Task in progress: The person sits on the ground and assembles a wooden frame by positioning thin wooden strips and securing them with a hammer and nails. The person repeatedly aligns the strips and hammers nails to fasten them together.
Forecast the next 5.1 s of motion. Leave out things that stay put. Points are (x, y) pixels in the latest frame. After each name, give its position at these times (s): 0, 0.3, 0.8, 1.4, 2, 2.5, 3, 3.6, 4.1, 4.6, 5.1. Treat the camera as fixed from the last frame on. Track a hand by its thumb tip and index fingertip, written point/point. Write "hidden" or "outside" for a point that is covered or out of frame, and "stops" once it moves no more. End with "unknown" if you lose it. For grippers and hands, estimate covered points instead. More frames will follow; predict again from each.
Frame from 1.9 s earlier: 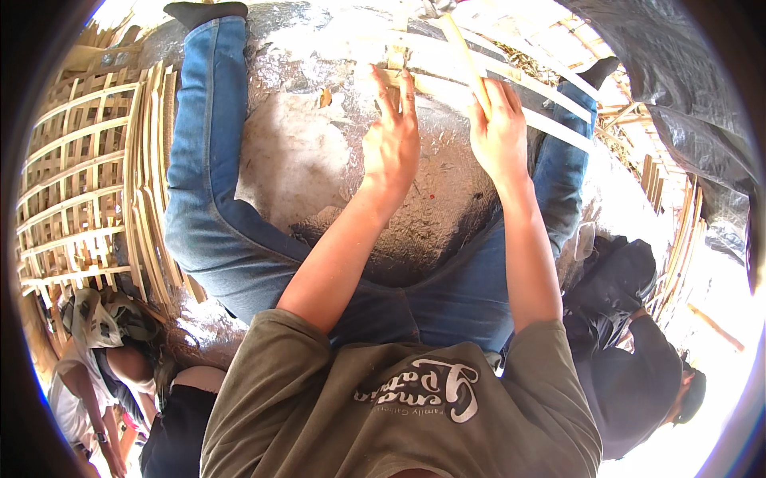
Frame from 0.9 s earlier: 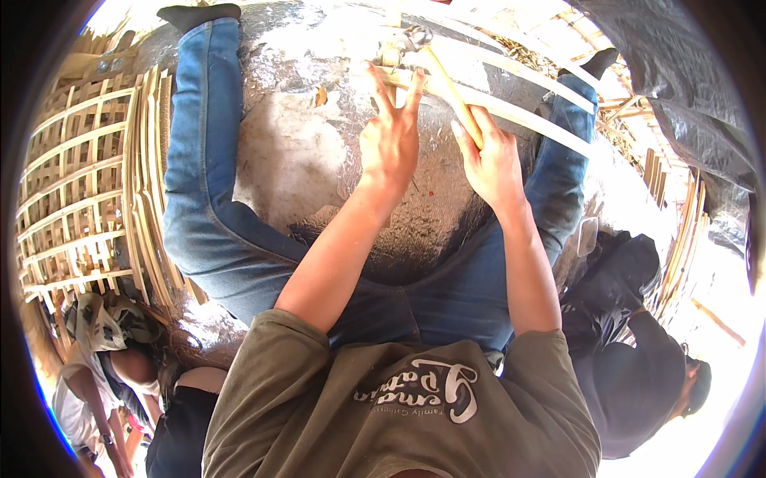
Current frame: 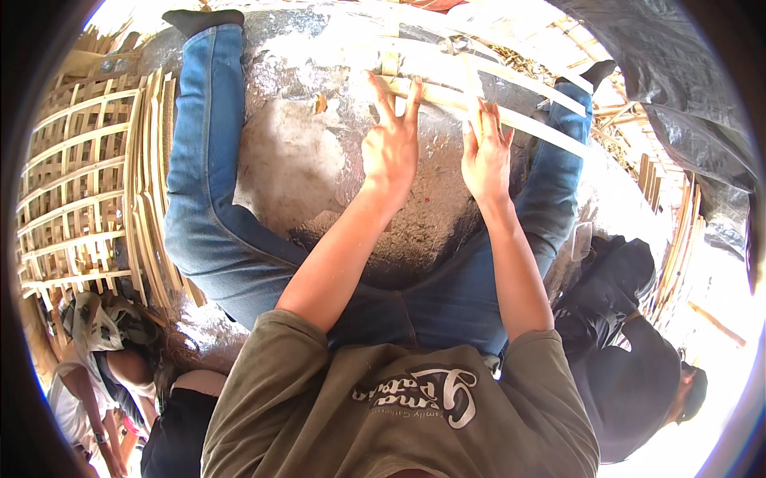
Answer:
hammer with wooden handle: (472, 86) (470, 86) (464, 83) (462, 85) (457, 92) (458, 92) (455, 92) (455, 104) (438, 109) (471, 96) (459, 109)
right hand: (467, 124)/(476, 100) (465, 123)/(479, 99) (464, 119)/(471, 97) (464, 121)/(470, 99) (459, 126)/(463, 109) (459, 125)/(464, 106) (459, 125)/(464, 108) (460, 145)/(464, 127) (460, 150)/(462, 134) (465, 141)/(471, 128) (461, 151)/(468, 141)

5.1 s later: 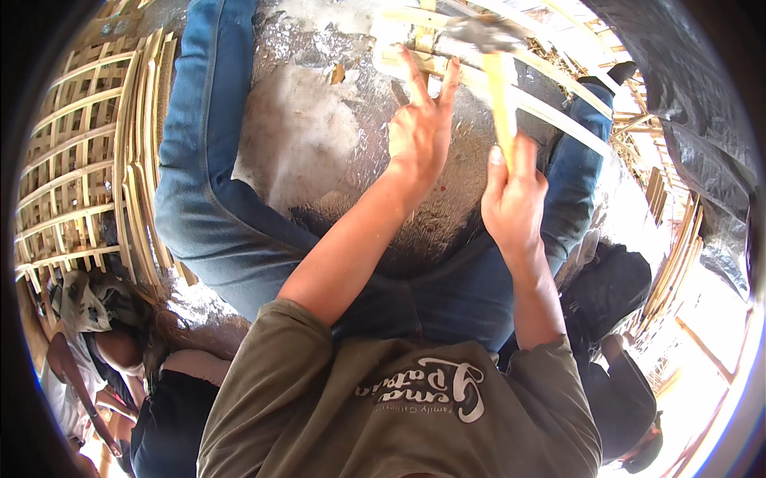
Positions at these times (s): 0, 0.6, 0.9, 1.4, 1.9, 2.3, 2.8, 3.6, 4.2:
hammer with wooden handle: (499, 102) (506, 119) (516, 114) (498, 114) (491, 101) (495, 149) (440, 151) (442, 155) (507, 130)
single bamboo strip: (510, 94) (519, 99) (506, 93) (508, 94) (507, 92) (495, 88) (505, 92) (508, 93) (500, 94)
right hand: (495, 147)/(505, 137) (488, 157)/(498, 144) (502, 155)/(511, 141) (517, 156)/(522, 138) (504, 140)/(510, 133) (500, 157)/(479, 154) (449, 147)/(429, 144) (441, 145)/(422, 140) (492, 155)/(483, 153)

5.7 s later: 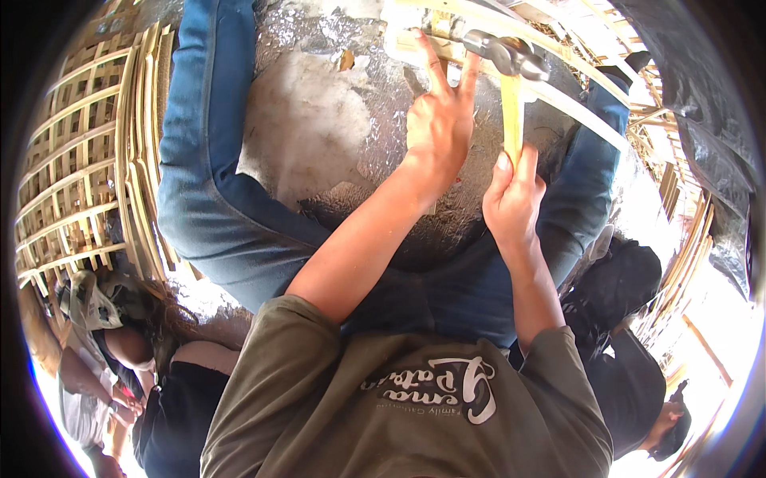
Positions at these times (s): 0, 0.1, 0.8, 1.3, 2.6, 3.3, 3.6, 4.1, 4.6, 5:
hammer with wooden handle: (512, 122) (501, 108) (497, 92) (529, 115) (547, 116) (586, 127) (590, 166) (563, 169) (558, 175) (536, 171)
single bamboo strip: (533, 84) (526, 79) (522, 74) (517, 67) (526, 72) (528, 73) (530, 74) (526, 74) (533, 79) (533, 81)
left hand: (444, 105)/(464, 50) (444, 103)/(463, 48) (447, 101)/(463, 48) (446, 103)/(465, 46) (436, 98)/(463, 42) (434, 99)/(461, 42) (443, 94)/(460, 43) (447, 91)/(434, 43) (446, 90)/(435, 49) (423, 96)/(455, 37)
right hand: (496, 149)/(503, 142) (496, 146)/(504, 140) (496, 137)/(505, 133) (505, 144)/(517, 142) (541, 151)/(542, 156) (600, 129)/(575, 131) (601, 168)/(586, 163) (575, 171)/(554, 172) (568, 176)/(550, 175) (543, 162)/(530, 164)

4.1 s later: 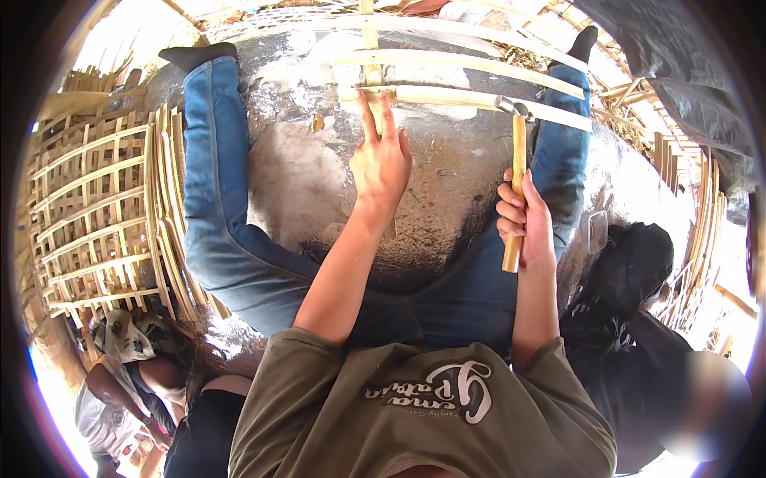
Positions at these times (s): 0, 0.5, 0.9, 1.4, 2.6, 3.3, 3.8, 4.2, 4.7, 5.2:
hammer with wooden handle: (519, 173) (519, 180) (502, 183) (491, 139) (510, 133) (516, 133) (519, 125) (513, 150) (508, 60) (445, 47)
single bamboo strip: (464, 98) (473, 100) (475, 102) (476, 97) (480, 92) (489, 76) (486, 67) (475, 77) (467, 80) (460, 79)
left hand: (402, 134)/(380, 96) (401, 134)/(384, 101) (384, 143)/(395, 86) (390, 138)/(395, 80) (389, 146)/(389, 84) (391, 148)/(381, 86) (392, 144)/(388, 83) (385, 147)/(379, 89) (394, 130)/(377, 93) (373, 104)/(343, 84)
right hand: (531, 171)/(511, 179) (529, 178)/(511, 183) (508, 174)/(495, 178) (497, 132)/(478, 124) (518, 125)/(492, 113) (522, 128)/(496, 115) (531, 122)/(500, 107) (520, 142)/(499, 139) (493, 79)/(506, 65) (449, 78)/(457, 59)

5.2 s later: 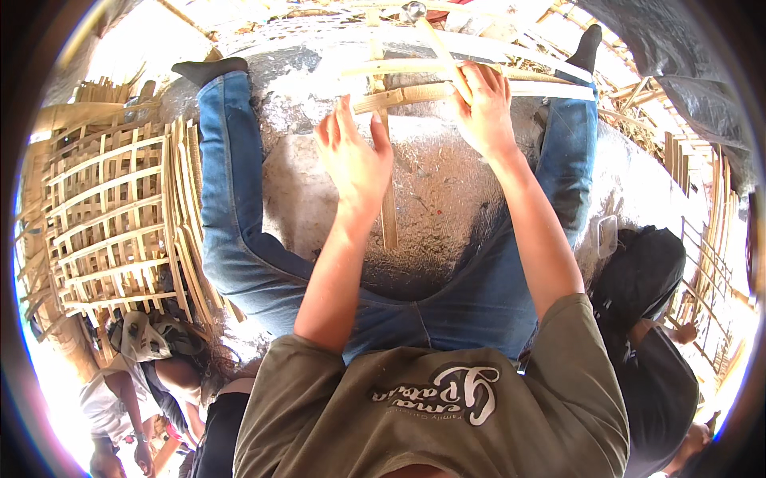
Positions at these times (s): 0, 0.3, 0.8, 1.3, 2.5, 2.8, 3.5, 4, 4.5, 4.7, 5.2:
hammer with wooden handle: (445, 57) (478, 75) (570, 121) (587, 120) (519, 145) (509, 138) (514, 141) (498, 144) (445, 160) (440, 165) (436, 168)
single bamboo strip: (461, 90) (460, 88) (443, 90) (337, 211) (371, 240) stops
bamboo frame with crosspieces: (376, 68) (376, 68) (376, 68) (376, 68) (374, 66) (374, 68) (367, 52) (376, 49) stops
left hand: (378, 117)/(348, 98) (353, 98)/(348, 113) (317, 105)/(319, 113) (208, 211)/(217, 223) (373, 124)/(387, 144) (369, 125)/(385, 147) (370, 107)/(387, 130) (382, 98)/(401, 117) (383, 93)/(406, 115) (382, 92)/(401, 110) (385, 98)/(402, 111)
right hand: (452, 88)/(458, 69) (476, 100)/(484, 81) (552, 133)/(557, 124) (569, 130)/(565, 120) (525, 133)/(511, 136) (514, 122)/(502, 125) (517, 135)/(505, 131) (467, 149)/(492, 138) (417, 189)/(444, 159) (412, 197)/(436, 162) (407, 198)/(432, 164)

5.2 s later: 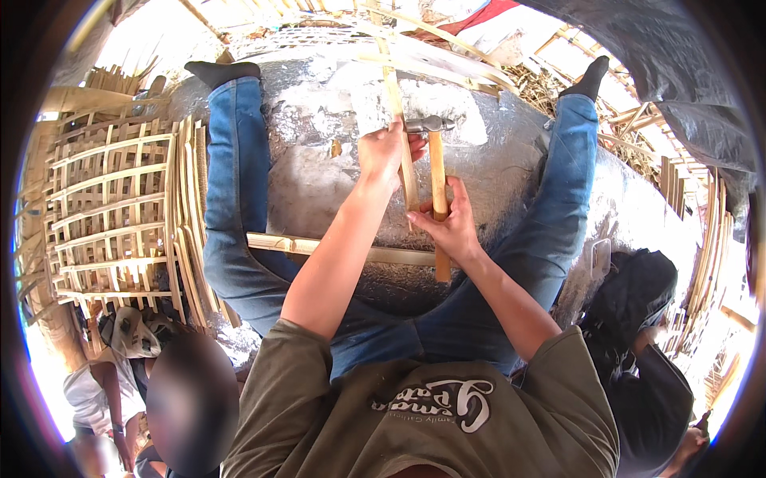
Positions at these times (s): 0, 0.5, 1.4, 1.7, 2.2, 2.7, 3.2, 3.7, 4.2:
hammer with wooden handle: (438, 188) (438, 188) (544, 162) (573, 181) (578, 182) (564, 168) (560, 168) (504, 183) (487, 197)
left hand: (394, 116)/(409, 130) (409, 161)/(406, 174) (397, 156)/(414, 170) (390, 153)/(404, 168) (387, 152)/(401, 167) (387, 154)/(401, 165) (386, 153)/(400, 165) (386, 153)/(398, 163) (392, 152)/(406, 166)
right hand: (409, 216)/(434, 183) (410, 213)/(435, 184) (531, 165)/(540, 160) (572, 168)/(581, 168) (581, 168)/(585, 168) (566, 152)/(570, 153) (558, 156)/(561, 156) (502, 167)/(504, 173) (474, 195)/(496, 183)

